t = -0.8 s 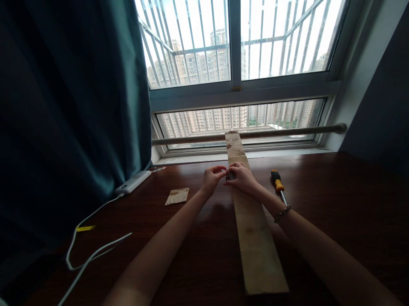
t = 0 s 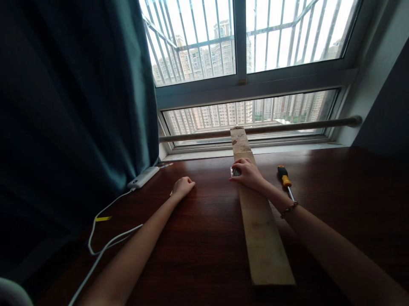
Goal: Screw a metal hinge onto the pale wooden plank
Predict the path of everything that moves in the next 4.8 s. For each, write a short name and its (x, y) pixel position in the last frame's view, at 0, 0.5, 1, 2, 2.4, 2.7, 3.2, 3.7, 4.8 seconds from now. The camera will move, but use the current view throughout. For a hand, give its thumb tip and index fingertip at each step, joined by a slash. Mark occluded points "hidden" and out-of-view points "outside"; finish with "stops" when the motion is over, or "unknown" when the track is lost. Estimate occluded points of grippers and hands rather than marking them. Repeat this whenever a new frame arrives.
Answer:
black and yellow screwdriver: (286, 181) (286, 181) (286, 181) (286, 181) (286, 181) (286, 181) (284, 181) (284, 151) (248, 140)
left hand: (193, 183)/(192, 186) (192, 182)/(190, 183) (191, 184)/(189, 182) (192, 182)/(191, 178) (227, 165)/(231, 170) (232, 171)/(233, 173) (234, 174)/(234, 175) (234, 171)/(240, 175) (238, 171)/(242, 174)
right hand: (230, 180)/(231, 170) (230, 180)/(231, 169) (231, 180)/(231, 170) (231, 180)/(231, 169) (230, 179)/(231, 168) (231, 179)/(230, 167) (279, 170)/(289, 173) (282, 148)/(285, 152) (246, 142)/(253, 139)

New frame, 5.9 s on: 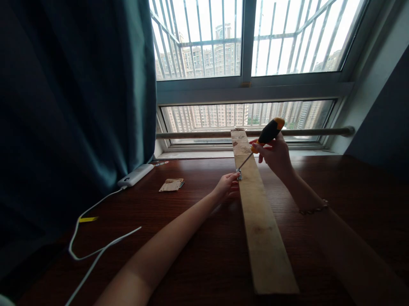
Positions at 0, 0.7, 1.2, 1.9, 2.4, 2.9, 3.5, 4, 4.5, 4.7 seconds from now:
left hand: (241, 174)/(243, 176) (241, 174)/(242, 177) (241, 175)/(242, 176) (239, 174)/(242, 185) (239, 173)/(242, 184) (239, 173)/(238, 186) (239, 173)/(237, 186) (240, 173)/(240, 184) (238, 173)/(237, 186) (238, 173)/(235, 187)
right hand: (253, 143)/(262, 135) (252, 142)/(262, 141) (255, 142)/(265, 135) (258, 144)/(266, 142) (255, 146)/(263, 141) (252, 151)/(262, 141) (254, 145)/(265, 137) (253, 151)/(259, 140) (255, 146)/(259, 144) (255, 147)/(261, 144)

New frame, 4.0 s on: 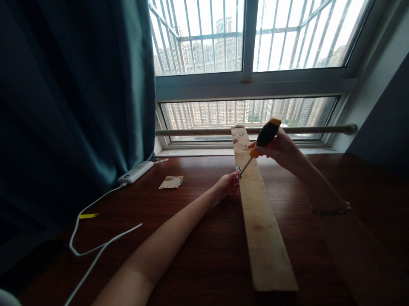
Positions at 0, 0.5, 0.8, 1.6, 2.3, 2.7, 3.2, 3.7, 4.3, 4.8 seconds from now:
black and yellow screwdriver: hidden (269, 143) (268, 141) (262, 142) (265, 141) (263, 142) (281, 141) (283, 160) (285, 178) (285, 178)
right hand: (254, 149)/(260, 137) (256, 143)/(260, 141) (256, 145)/(262, 141) (254, 144)/(264, 140) (255, 144)/(267, 135) (256, 143)/(271, 133) (275, 130)/(284, 130) unknown

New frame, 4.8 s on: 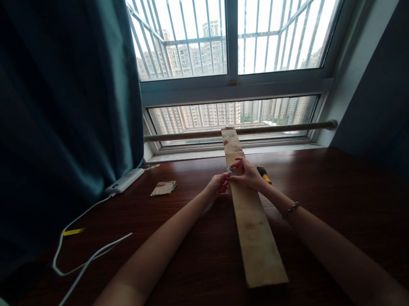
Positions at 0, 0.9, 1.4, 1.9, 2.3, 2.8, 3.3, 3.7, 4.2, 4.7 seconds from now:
dark metal screw: hidden (231, 167) (227, 157) (232, 224) stops
dark metal screw: hidden hidden hidden hidden (230, 176) (230, 175) (230, 175) (230, 174) (229, 174) (227, 166)
left hand: (230, 172)/(227, 181) (232, 170)/(230, 167) (227, 157)/(224, 157) (227, 174)/(223, 174) (231, 181)/(233, 177) (232, 178)/(231, 176) (232, 178)/(231, 175) (231, 179)/(232, 175) (232, 179)/(230, 176) (227, 166)/(225, 163)

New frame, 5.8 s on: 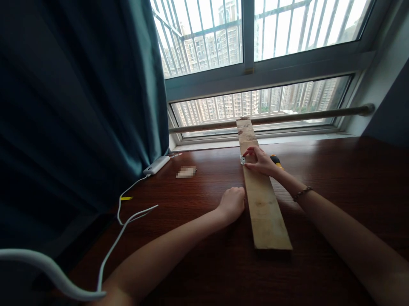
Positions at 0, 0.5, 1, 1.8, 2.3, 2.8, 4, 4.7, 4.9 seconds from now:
small metal hinge: (243, 160) (244, 160) (243, 159) (243, 159) (214, 160) hidden hidden hidden hidden
dark metal screw: (245, 201) (205, 170) hidden hidden hidden hidden hidden hidden hidden
left hand: (243, 199)/(245, 201) (207, 172)/(206, 173) unknown

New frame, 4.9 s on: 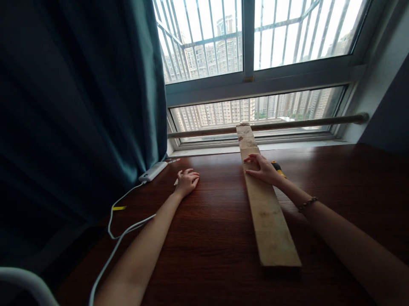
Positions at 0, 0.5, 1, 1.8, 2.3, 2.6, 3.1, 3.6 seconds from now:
black and yellow screwdriver: (279, 171) (279, 171) (279, 171) (250, 186) (220, 169) (198, 173) (199, 178) (199, 178)
left hand: (198, 179)/(201, 179) (198, 178)/(200, 179) (230, 196)/(223, 202) (230, 196)/(230, 184) (218, 186)/(214, 181) (201, 181)/(195, 183) (202, 184)/(195, 187) (202, 184)/(195, 185)
right hand: (247, 172)/(248, 158) (248, 170)/(250, 155) (280, 180)/(288, 178) (263, 197)/(266, 200) (271, 180)/(266, 191) (267, 183)/(264, 193) stops

